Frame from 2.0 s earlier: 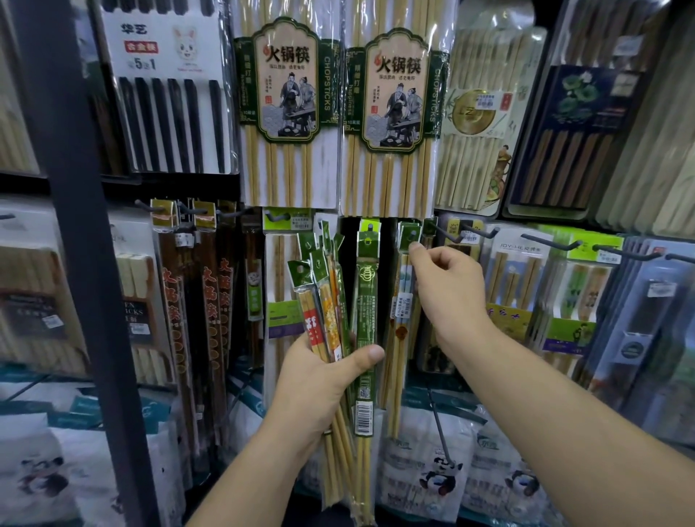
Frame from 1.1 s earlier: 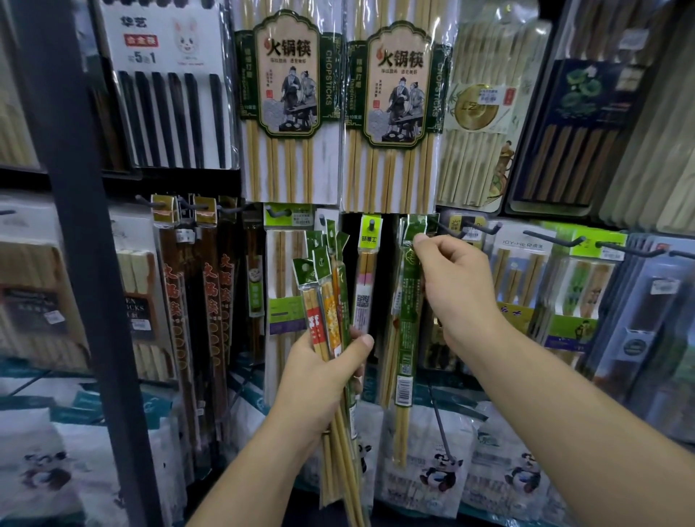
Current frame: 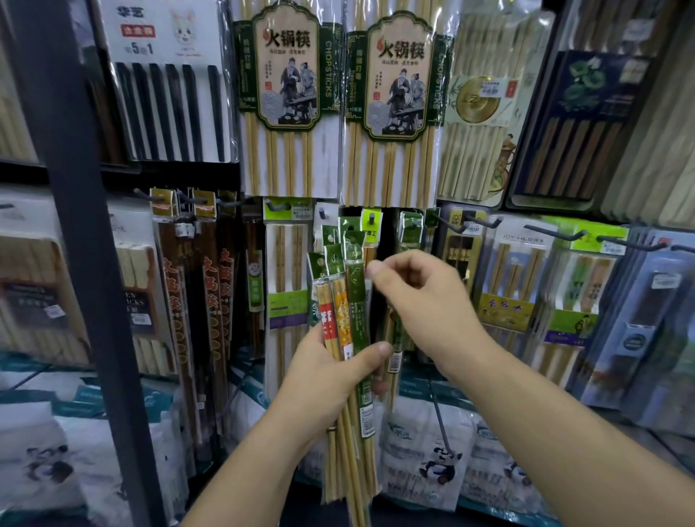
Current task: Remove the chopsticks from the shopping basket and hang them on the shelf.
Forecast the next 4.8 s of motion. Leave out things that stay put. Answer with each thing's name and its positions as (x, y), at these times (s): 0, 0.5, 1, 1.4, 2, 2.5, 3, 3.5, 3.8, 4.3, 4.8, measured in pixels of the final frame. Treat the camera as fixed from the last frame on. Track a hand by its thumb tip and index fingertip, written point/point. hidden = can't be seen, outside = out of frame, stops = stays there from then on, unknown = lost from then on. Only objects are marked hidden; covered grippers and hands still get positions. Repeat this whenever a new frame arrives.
green-backed chopstick pack: (363, 353) (375, 359) (412, 340) (411, 344) (406, 341) (399, 314) hidden hidden hidden hidden hidden
orange-patterned chopstick pack: hidden (360, 348) (350, 348) (350, 349) (351, 349) (366, 350) (399, 329) (403, 325) (403, 320) (406, 311) (400, 313)
left hand: (390, 347)/(373, 334) (388, 337)/(377, 322) (366, 328)/(354, 329) (365, 330)/(353, 329) (367, 330)/(355, 329) (386, 345)/(366, 325) (372, 334)/(352, 335) (351, 316)/(352, 336) (352, 319)/(356, 337) (360, 321)/(359, 330) (371, 325)/(372, 317)
right hand: (370, 264)/(376, 277) (361, 275)/(367, 284) (417, 231)/(420, 272) (419, 235)/(436, 275) (419, 234)/(434, 283) (383, 259)/(380, 275) (417, 232)/(407, 261) (421, 221)/(421, 259) (424, 225)/(427, 263) (412, 251)/(420, 269) (380, 265)/(372, 285)

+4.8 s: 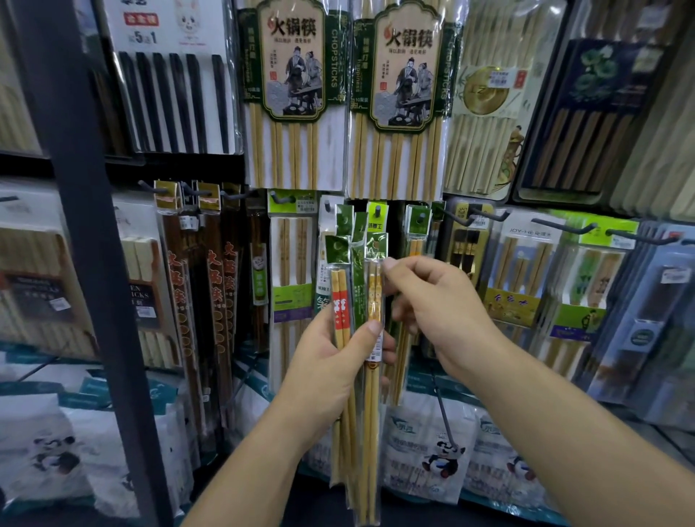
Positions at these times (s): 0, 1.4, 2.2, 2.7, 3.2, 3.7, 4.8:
orange-patterned chopstick pack: (372, 369) (408, 310) (406, 309) (406, 309) (406, 309) hidden hidden
blue-patterned chopstick pack: hidden hidden (383, 351) (422, 336) (421, 332) (406, 311) (408, 314)
green-backed chopstick pack: hidden hidden hidden (350, 359) (352, 359) (352, 362) (390, 326)
left hand: (376, 318)/(378, 310) (384, 328)/(379, 320) (378, 319)/(382, 313) (357, 313)/(360, 321) (360, 313)/(359, 319) (366, 318)/(366, 324) (359, 313)/(362, 326)
right hand: (386, 258)/(378, 278) (409, 237)/(422, 273) (388, 250)/(385, 264) (430, 222)/(434, 264) (431, 219)/(442, 261) (419, 230)/(423, 262) (423, 227)/(415, 240)

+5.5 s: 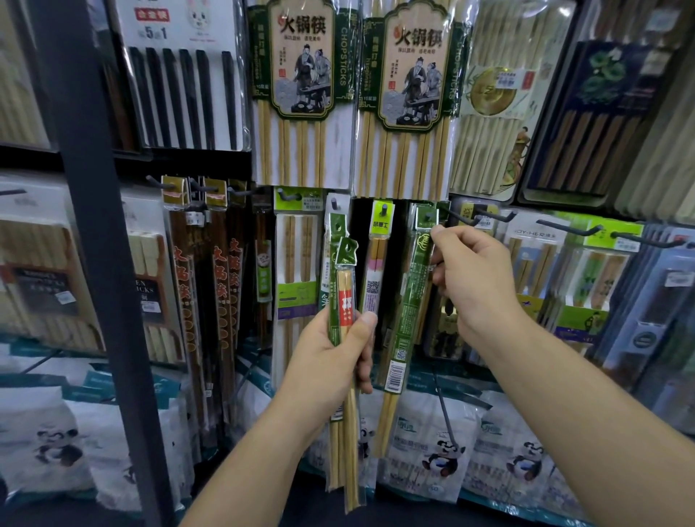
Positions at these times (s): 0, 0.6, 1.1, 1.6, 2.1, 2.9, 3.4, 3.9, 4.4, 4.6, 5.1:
bunch of green-topped chopstick packs: (345, 359) (350, 364) (353, 352) (353, 346) (359, 350) (351, 345) (351, 346) (363, 342) hidden hidden hidden
green-backed chopstick pack: (406, 326) (402, 302) hidden hidden hidden hidden hidden hidden hidden hidden hidden
red-labelled chopstick pack: (349, 369) (356, 372) (398, 330) (415, 324) (416, 303) (401, 307) (401, 307) hidden hidden hidden hidden
green-backed chopstick pack: hidden hidden (357, 349) (360, 344) (366, 350) (415, 323) (413, 323) (407, 307) hidden hidden hidden
left hand: (373, 313)/(369, 333) (363, 305)/(368, 316) (378, 320)/(389, 327) (379, 320)/(379, 329) (372, 321)/(380, 330) (364, 317)/(385, 320) (367, 315)/(388, 318) (364, 327)/(384, 299) (402, 325)/(411, 319) (406, 328)/(412, 316) (411, 333)/(414, 323)
right hand: (436, 226)/(431, 250) (432, 234)/(432, 266) (429, 225)/(415, 244) (433, 217)/(425, 242) (427, 230)/(430, 260) (438, 219)/(436, 253) (438, 217)/(439, 253) (434, 227)/(430, 258) (439, 217)/(428, 234) (436, 218)/(425, 238) (434, 225)/(428, 252)

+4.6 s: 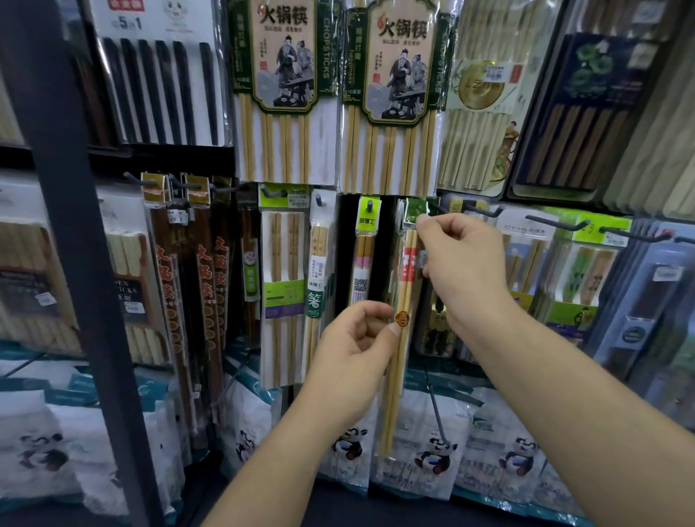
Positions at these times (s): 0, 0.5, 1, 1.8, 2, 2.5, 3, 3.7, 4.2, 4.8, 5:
red-labelled chopstick pack: (402, 324) (404, 328) (396, 304) (388, 298) (388, 298) (390, 296) (389, 297) (395, 303) (395, 303) hidden hidden
left hand: (393, 326)/(399, 314) (398, 331)/(401, 321) (405, 302)/(388, 271) (401, 233)/(400, 226) (402, 245)/(395, 236) (405, 248)/(394, 239) (396, 215)/(397, 215) (386, 379)/(391, 372) outside outside outside
right hand: (422, 214)/(411, 235) (421, 221)/(415, 248) (411, 285)/(416, 261) (412, 250)/(404, 234) (413, 254)/(404, 241) (412, 256)/(406, 248) (417, 223)/(412, 213) (411, 403)/(402, 375) outside outside outside

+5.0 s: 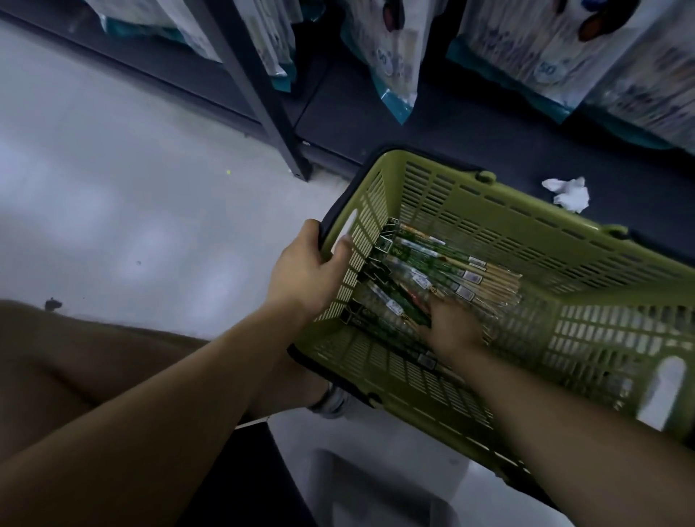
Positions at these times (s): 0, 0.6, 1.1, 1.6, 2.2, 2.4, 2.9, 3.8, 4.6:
bunch of green-topped chopstick packs: (421, 299) (441, 280) (345, 227) (319, 248) (326, 245) (327, 249) (362, 258) (336, 249) (406, 261)
left hand: (346, 232)/(327, 248) (344, 237)/(319, 205) (352, 192)/(362, 205) (350, 216)/(334, 234) (357, 213)/(343, 225) (357, 217)/(343, 228) (408, 225)/(399, 229) (356, 210)/(343, 223) (436, 183)/(409, 195)
right hand: (418, 327)/(428, 297) (419, 293)/(435, 300) (368, 292)/(373, 299) (399, 353)/(405, 327) (402, 358)/(409, 352) (410, 361)/(420, 362) (365, 271)/(360, 249) (412, 327)/(428, 304) (419, 282)/(429, 285)

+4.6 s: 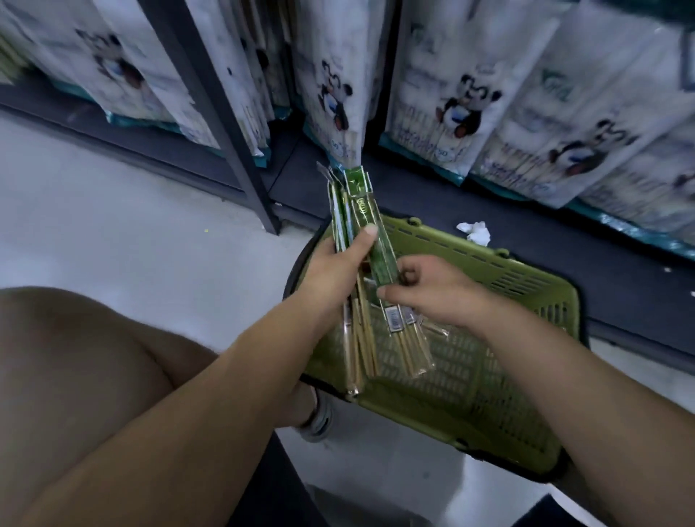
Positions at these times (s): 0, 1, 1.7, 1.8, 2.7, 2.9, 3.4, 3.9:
bunch of green-topped chopstick packs: (364, 277) hidden hidden hidden hidden hidden hidden outside

